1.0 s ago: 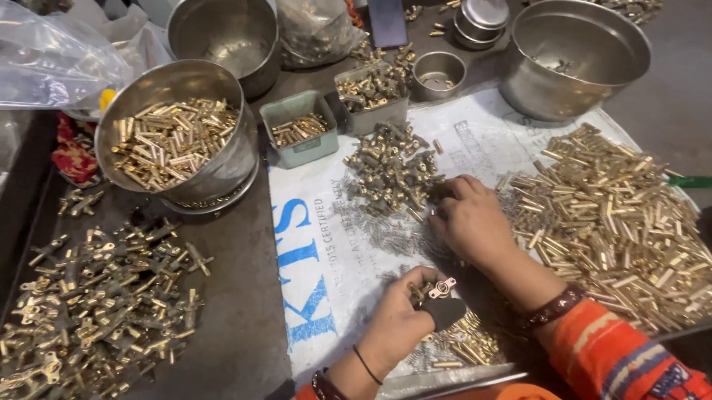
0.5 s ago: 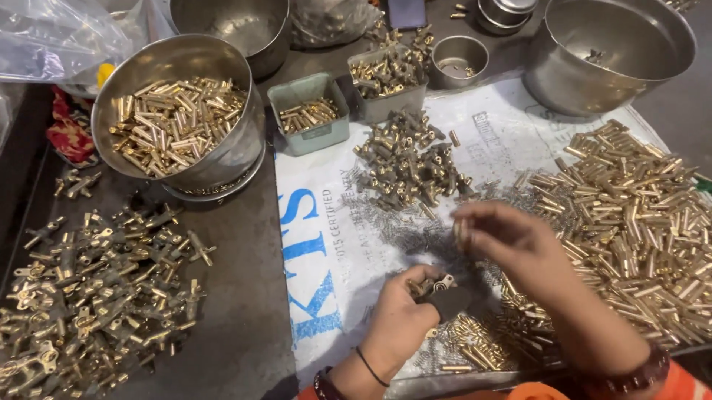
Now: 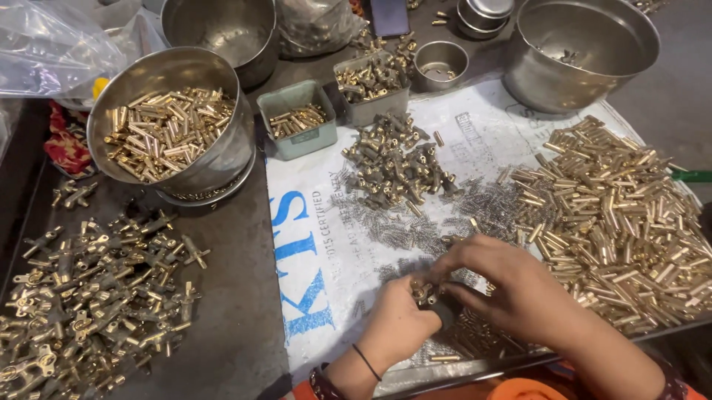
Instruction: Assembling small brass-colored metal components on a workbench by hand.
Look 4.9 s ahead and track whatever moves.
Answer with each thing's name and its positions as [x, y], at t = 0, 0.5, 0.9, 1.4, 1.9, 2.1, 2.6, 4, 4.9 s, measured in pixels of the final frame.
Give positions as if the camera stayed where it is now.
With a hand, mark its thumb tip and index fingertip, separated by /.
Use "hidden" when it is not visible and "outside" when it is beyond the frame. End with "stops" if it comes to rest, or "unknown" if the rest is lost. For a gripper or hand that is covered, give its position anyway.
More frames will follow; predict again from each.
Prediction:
bunch of brass and dark metal components: [424, 292] [422, 296] [416, 315] [409, 303] [410, 303] [408, 307] [410, 311] [401, 294] [449, 288]
left hand: [440, 315]/[445, 286] [447, 313]/[454, 293] [439, 292]/[450, 297] [404, 258]/[428, 286] [407, 259]/[428, 281] [404, 262]/[416, 280] [419, 277]/[424, 284] [405, 274]/[412, 254] [452, 309]/[454, 284]
right hand: [450, 290]/[440, 270] [452, 296]/[453, 267] [452, 307]/[444, 269] [497, 313]/[469, 289] [470, 296]/[456, 271] [444, 298]/[440, 282] [439, 302]/[442, 289] [465, 281]/[458, 275] [469, 293]/[465, 273]

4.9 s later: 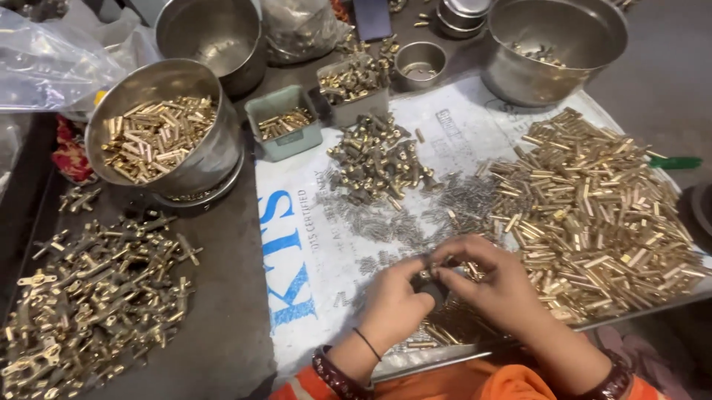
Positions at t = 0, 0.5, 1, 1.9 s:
bunch of brass and dark metal components: [426, 274] [402, 256] [406, 259] [433, 274]
left hand: [427, 294]/[431, 271] [419, 271]/[425, 255] [419, 276]/[430, 256] [428, 304]/[442, 282]
right hand: [441, 277]/[436, 258] [454, 287]/[450, 273] [431, 333]/[442, 321] [451, 259]/[444, 247]

